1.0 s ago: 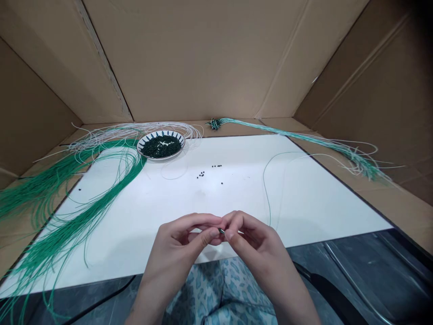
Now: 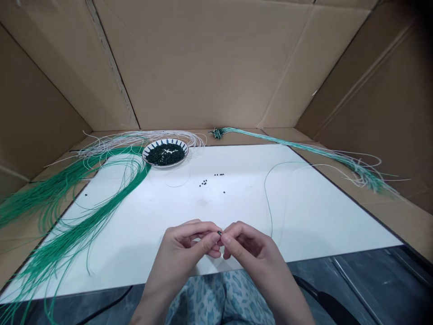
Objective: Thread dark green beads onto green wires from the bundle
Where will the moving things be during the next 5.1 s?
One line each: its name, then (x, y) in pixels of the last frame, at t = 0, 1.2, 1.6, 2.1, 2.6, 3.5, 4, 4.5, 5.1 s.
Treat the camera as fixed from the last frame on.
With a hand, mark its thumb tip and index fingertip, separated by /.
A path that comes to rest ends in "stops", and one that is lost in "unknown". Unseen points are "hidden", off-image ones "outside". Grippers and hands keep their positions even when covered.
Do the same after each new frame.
thin green wire: (268, 206) hidden hidden hidden (255, 167) (279, 209) (295, 226) (300, 234) (292, 199)
thin white wire: (285, 208) hidden hidden hidden hidden (367, 177) (404, 188) (421, 196) (361, 176)

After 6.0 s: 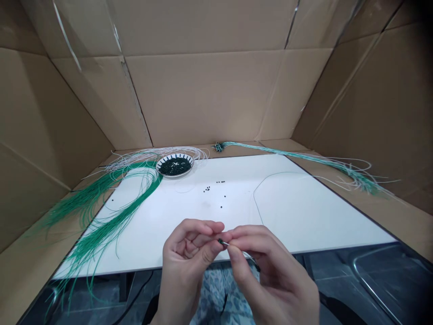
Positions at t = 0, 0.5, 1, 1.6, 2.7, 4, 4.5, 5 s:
thin green wire: (257, 208) (259, 208) (262, 209) (262, 209) (260, 213) (252, 188) (252, 196) (259, 193)
thin white wire: (311, 179) (315, 179) (313, 176) (315, 176) (305, 180) (277, 186) (276, 188) (286, 193)
dark green bead: hidden hidden hidden hidden (239, 238) hidden (235, 224) hidden
dark green bead: (221, 241) (224, 242) (225, 241) (228, 240) (234, 233) hidden (233, 223) hidden
left hand: (233, 238)/(210, 234) (233, 238)/(213, 238) (222, 242)/(227, 243) (223, 240)/(229, 238) (203, 218)/(205, 229) (218, 213)/(220, 230) (217, 216)/(219, 232) (231, 221)/(238, 235)
right hand: (230, 244)/(227, 256) (234, 247)/(231, 256) (234, 245)/(234, 254) (233, 242)/(230, 250) (295, 214)/(291, 233) (222, 215)/(218, 233) (258, 199)/(270, 221) (237, 225)/(236, 233)

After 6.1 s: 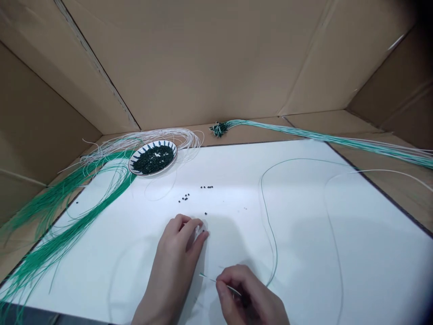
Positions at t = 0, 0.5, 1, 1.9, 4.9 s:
thin green wire: hidden hidden (271, 222) (270, 234) (193, 241)
thin white wire: hidden hidden (340, 234) (367, 273) (221, 261)
dark green bead: (204, 231) hidden hidden hidden (149, 285)
left hand: (201, 232)/(205, 231) (200, 219)/(205, 216) (204, 219)/(211, 221) (228, 218)/(225, 221) (151, 283)/(148, 295)

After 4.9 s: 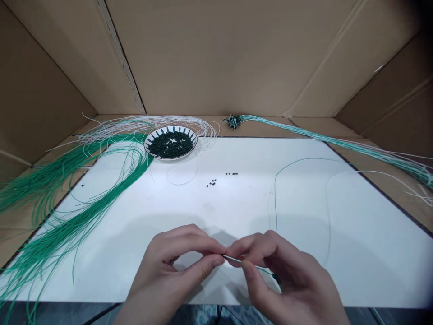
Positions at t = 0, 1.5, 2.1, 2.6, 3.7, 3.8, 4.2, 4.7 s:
thin green wire: (275, 208) (268, 192) (264, 199) (262, 200) (261, 201) (262, 201) (265, 201) (266, 202)
thin white wire: (329, 217) (328, 203) (316, 207) (310, 207) (311, 208) (311, 209) (313, 210) (317, 210)
dark green bead: (223, 255) (237, 237) (237, 249) stops
dark green bead: hidden hidden (198, 226) (199, 227) (201, 229) (201, 229) (204, 233) (209, 239)
left hand: (226, 252)/(232, 262) (205, 225)/(206, 240) (203, 220)/(200, 209) (204, 223)/(200, 209) (206, 223)/(203, 219) (207, 224)/(204, 221) (207, 228)/(205, 226) (208, 235)/(206, 238)
right hand: (239, 262)/(247, 278) (230, 227)/(227, 227) (217, 232)/(215, 249) (214, 232)/(209, 246) (213, 233)/(210, 250) (213, 232)/(210, 250) (216, 237)/(213, 249) (213, 236)/(211, 249)

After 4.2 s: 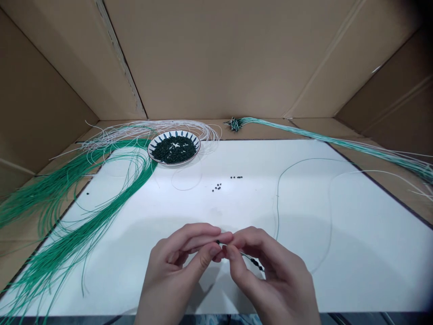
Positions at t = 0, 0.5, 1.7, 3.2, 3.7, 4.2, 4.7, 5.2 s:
thin green wire: (277, 208) (279, 209) (325, 207) (294, 203) (287, 206) (282, 209) stops
thin white wire: (330, 217) (334, 217) (414, 230) (355, 215) (336, 216) (328, 218) stops
dark green bead: hidden (214, 191) (216, 187) (237, 236) (227, 242) (224, 243) (224, 246) (227, 252)
left hand: (220, 237)/(218, 235) (221, 244)/(220, 247) (220, 187)/(218, 187) (239, 234)/(234, 240) (230, 242)/(225, 247) (231, 244)/(223, 252) (229, 248)/(224, 255) (228, 253)/(225, 256)
right hand: (230, 246)/(227, 258) (227, 244)/(225, 259) (275, 228)/(267, 238) (249, 238)/(259, 258) (246, 241)/(250, 264) (231, 253)/(248, 270) (229, 260)/(251, 272) (231, 260)/(255, 275)

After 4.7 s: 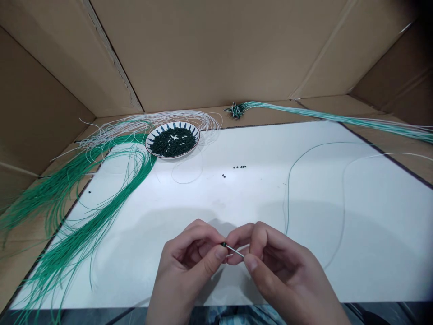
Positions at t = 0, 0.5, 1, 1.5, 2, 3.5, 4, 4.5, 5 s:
thin green wire: (288, 200) (290, 201) (292, 200) (295, 202) stops
thin white wire: (344, 209) (348, 211) (352, 210) (356, 214) stops
dark green bead: (224, 244) (227, 249) (229, 251) (230, 250) (230, 249) (227, 246) stops
left hand: (230, 243)/(226, 251) (230, 248)/(227, 251) (241, 251)/(231, 254) (233, 246)/(231, 254) (234, 245)/(234, 253) (235, 242)/(230, 255) (232, 242)/(227, 257) stops
right hand: (231, 256)/(255, 268) (233, 256)/(260, 272) (231, 260)/(260, 274) (234, 257)/(252, 274) (247, 249)/(253, 276) (233, 253)/(251, 267) (231, 257)/(248, 268) (232, 258)/(248, 270) (232, 260)/(247, 273)

